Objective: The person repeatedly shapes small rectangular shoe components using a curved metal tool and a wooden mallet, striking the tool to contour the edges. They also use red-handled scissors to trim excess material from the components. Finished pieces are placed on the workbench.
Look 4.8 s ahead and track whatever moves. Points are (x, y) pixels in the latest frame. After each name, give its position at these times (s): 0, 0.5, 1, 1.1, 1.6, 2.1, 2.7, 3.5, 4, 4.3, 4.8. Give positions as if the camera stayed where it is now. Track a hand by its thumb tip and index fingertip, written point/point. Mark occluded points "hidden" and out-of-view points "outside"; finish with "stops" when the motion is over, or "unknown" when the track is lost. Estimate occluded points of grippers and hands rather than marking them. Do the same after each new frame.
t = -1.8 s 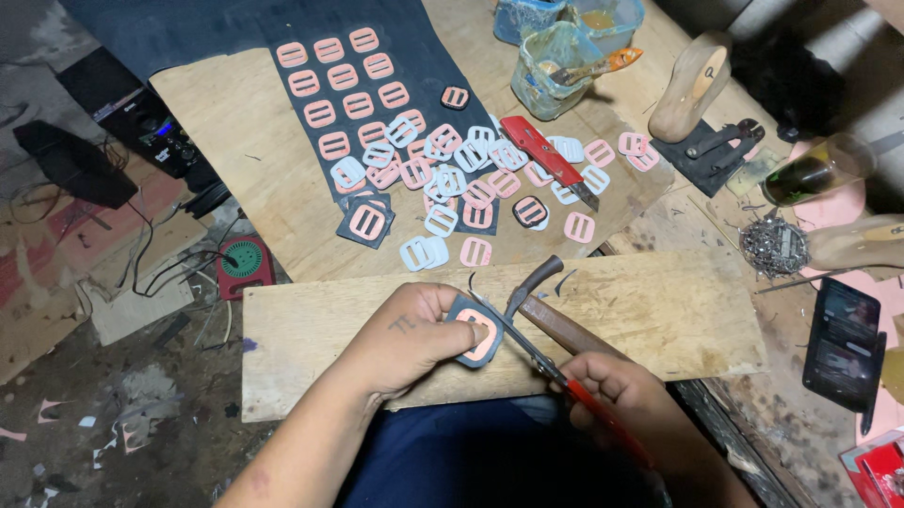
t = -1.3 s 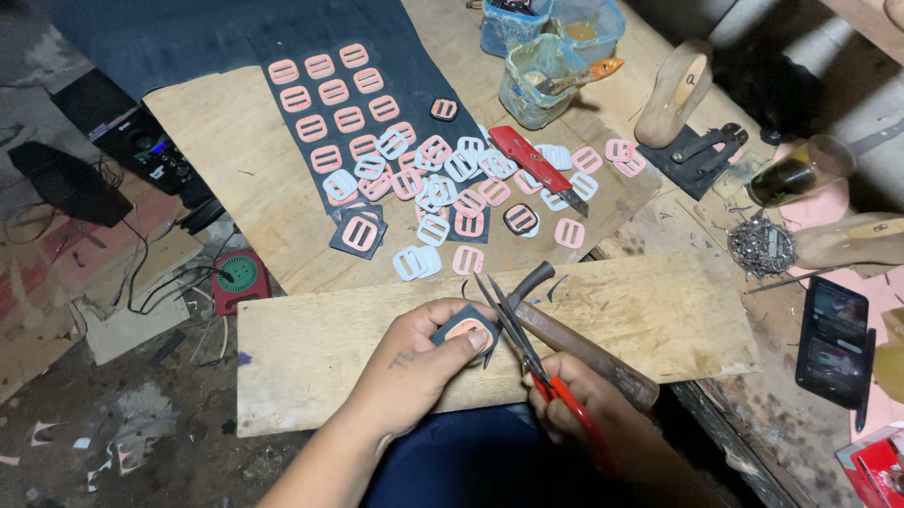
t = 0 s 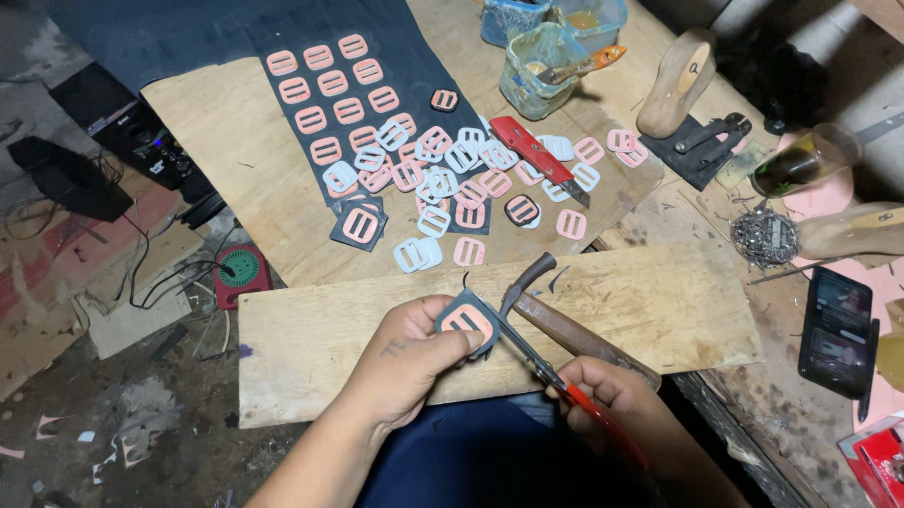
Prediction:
pink buckle with dark fabric backing: (468, 326) (477, 335) (481, 340) (480, 340) (479, 352) (439, 308) (476, 332) (490, 278) (513, 279) stops
red-handled scissors: (549, 374) (537, 367) (535, 359) (534, 360) (555, 376) (630, 277) (689, 286) stops
wooden-handled hammer with curved metal head: (568, 330) (568, 330) (568, 330) (568, 330) (568, 330) (568, 330) (571, 332) (619, 337) (628, 348) (636, 260) (539, 197)
left hand: (471, 338)/(486, 327) (487, 350)/(498, 334) (489, 337)/(499, 332) (488, 338)/(498, 333) (489, 356)/(502, 353) (444, 315)/(444, 301) (482, 340)/(480, 329) (495, 280)/(487, 253) (508, 284)/(509, 270) (508, 276)/(501, 266) (506, 269)/(497, 263)
right hand: (565, 418)/(562, 403) (550, 419)/(540, 401) (544, 412)/(535, 391) (545, 416)/(537, 397) (591, 406)/(579, 417) (649, 317)/(669, 289) (579, 382)/(598, 326) (712, 406)/(676, 358) (595, 366)/(603, 350) (579, 303)/(587, 299) (545, 262)/(567, 248)

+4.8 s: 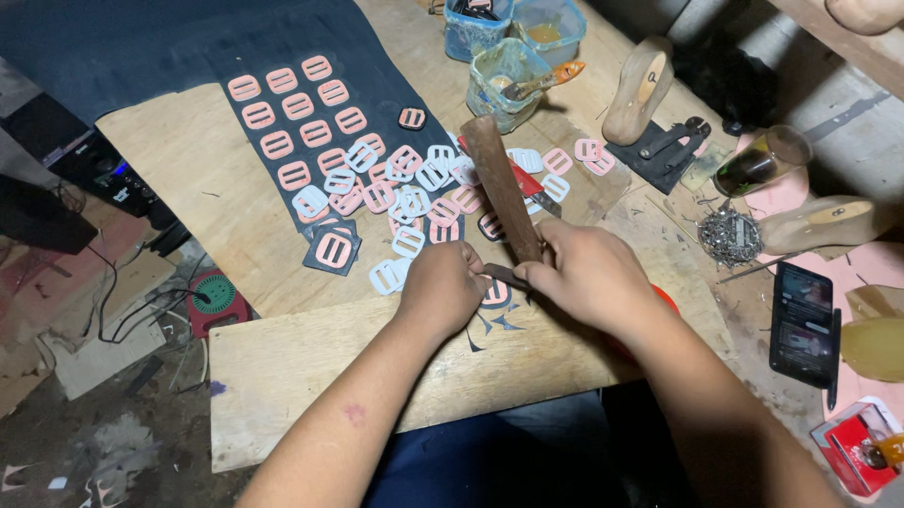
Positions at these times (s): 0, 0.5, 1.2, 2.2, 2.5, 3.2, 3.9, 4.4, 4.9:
wooden-handled hammer with curved metal head: (511, 212) (561, 216) (550, 213) (560, 221) (549, 219) (558, 213) (557, 222) (549, 217) (545, 220)
left hand: (486, 281)/(476, 276) (487, 273)/(493, 266) (477, 267)/(478, 268) (484, 284)/(480, 275) stops
right hand: (523, 273)/(544, 257) (548, 283)/(558, 257) (532, 280)/(547, 266) (535, 286)/(544, 273) (529, 285)/(542, 270) (550, 285)/(559, 263) (541, 289)/(550, 268) (541, 290)/(561, 286) (532, 288)/(542, 270)

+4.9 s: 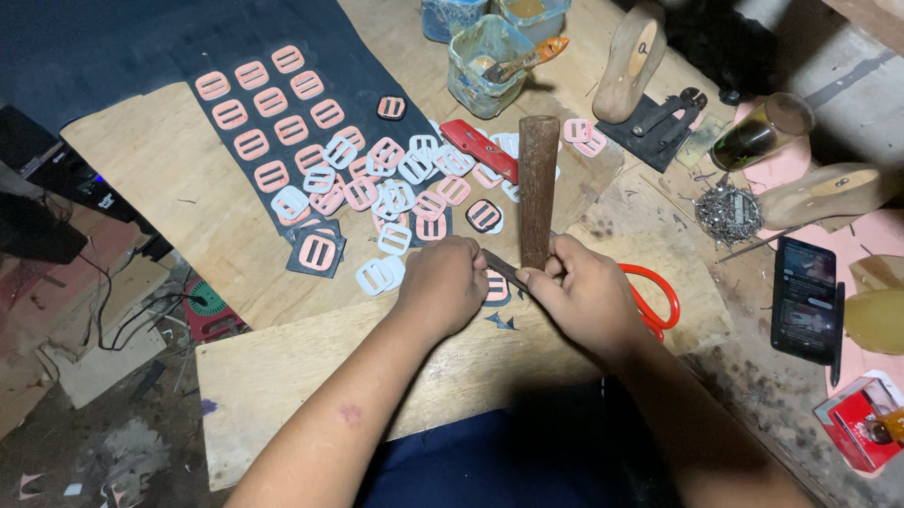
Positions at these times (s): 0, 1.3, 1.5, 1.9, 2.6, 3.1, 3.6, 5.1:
wooden-handled hammer with curved metal head: (535, 207) (583, 255) (591, 253) (568, 226) (544, 207) (538, 204) (526, 231) (536, 206)
right hand: (526, 276)/(536, 257) (553, 324)/(573, 328) (552, 319)/(570, 325) (543, 291)/(553, 285) (529, 278)/(538, 263) (528, 275)/(533, 266) (534, 292)/(544, 276) (534, 278)/(549, 277)

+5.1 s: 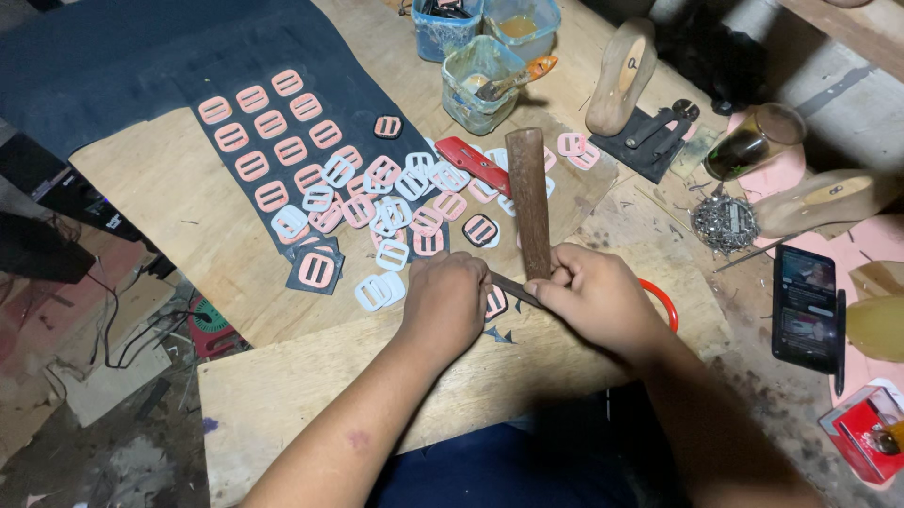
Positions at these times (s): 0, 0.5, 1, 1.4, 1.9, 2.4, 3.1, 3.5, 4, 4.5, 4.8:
wooden-handled hammer with curved metal head: (533, 219) (564, 237) (536, 224) (535, 221) (543, 224) (571, 241) (548, 229) (549, 240) (536, 251) (524, 224) (530, 230)
right hand: (532, 291)/(548, 290) (542, 304)/(549, 296) (534, 295)/(554, 297) (532, 292)/(540, 285) (535, 298)/(545, 294) (540, 309)/(546, 307) (536, 302)/(542, 293) (534, 309)/(552, 305) (529, 313)/(541, 296) (525, 296)/(537, 288) (528, 302)/(555, 302)

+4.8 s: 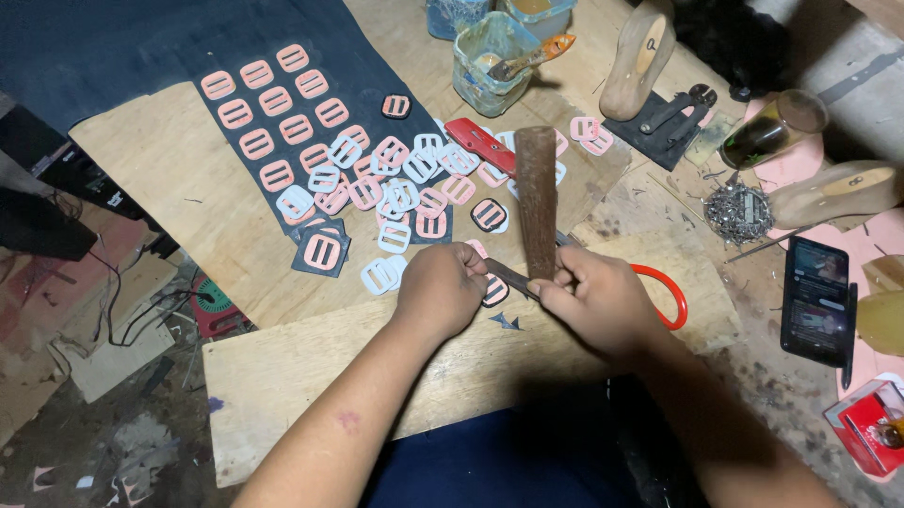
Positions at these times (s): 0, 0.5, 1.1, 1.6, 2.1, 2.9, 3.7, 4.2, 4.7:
wooden-handled hammer with curved metal head: (538, 216) (515, 206) (534, 204) (535, 216) (545, 218) (566, 262) (548, 223) (559, 226) (530, 216)
left hand: (481, 277)/(477, 274) (479, 274)/(480, 275) (485, 286)/(483, 274) (485, 288)/(476, 272) (484, 285)/(475, 272) (470, 261)/(461, 265) (468, 265)/(462, 267) (471, 275)/(466, 269) (468, 276)/(465, 276)
right hand: (534, 289)/(561, 289) (530, 276)/(557, 270) (534, 276)/(556, 275) (540, 288)/(566, 280) (543, 292)/(574, 292) (546, 327)/(573, 326) (535, 294)/(547, 282) (539, 300)/(546, 292) (520, 288)/(533, 280)

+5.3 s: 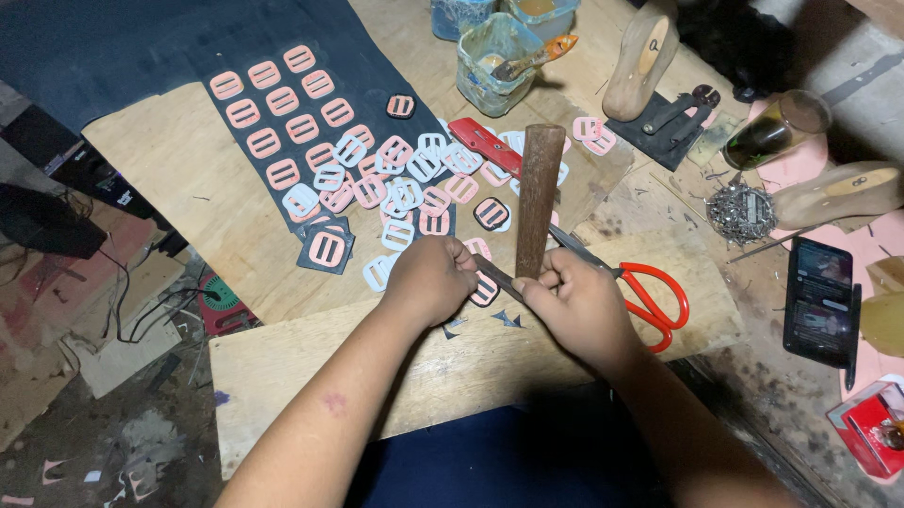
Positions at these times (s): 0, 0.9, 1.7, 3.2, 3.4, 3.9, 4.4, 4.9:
pink buckle with dark fabric backing: (483, 288) (485, 290) (482, 290) (488, 283) (468, 269) (435, 269) (423, 274) (434, 271)
red-handled scissors: (612, 272) (612, 272) (612, 272) (612, 272) (612, 272) (612, 272) (603, 274) (598, 200)
wooden-handled hammer with curved metal head: (535, 214) (517, 233) (530, 219) (612, 314) (573, 341) (617, 329) (629, 293) (630, 224)
left hand: (471, 278)/(466, 278) (471, 272)/(465, 280) (477, 295)/(464, 280) (492, 303)/(481, 285) (454, 271)/(463, 268) (417, 274)/(429, 264) (409, 280)/(419, 271) (423, 280)/(429, 268)
right hand: (522, 286)/(534, 280) (523, 296)/(550, 291) (533, 292)/(556, 289) (598, 328)/(598, 287) (595, 353)/(569, 322) (592, 347)/(599, 325) (617, 316)/(632, 286) (632, 249)/(634, 213)

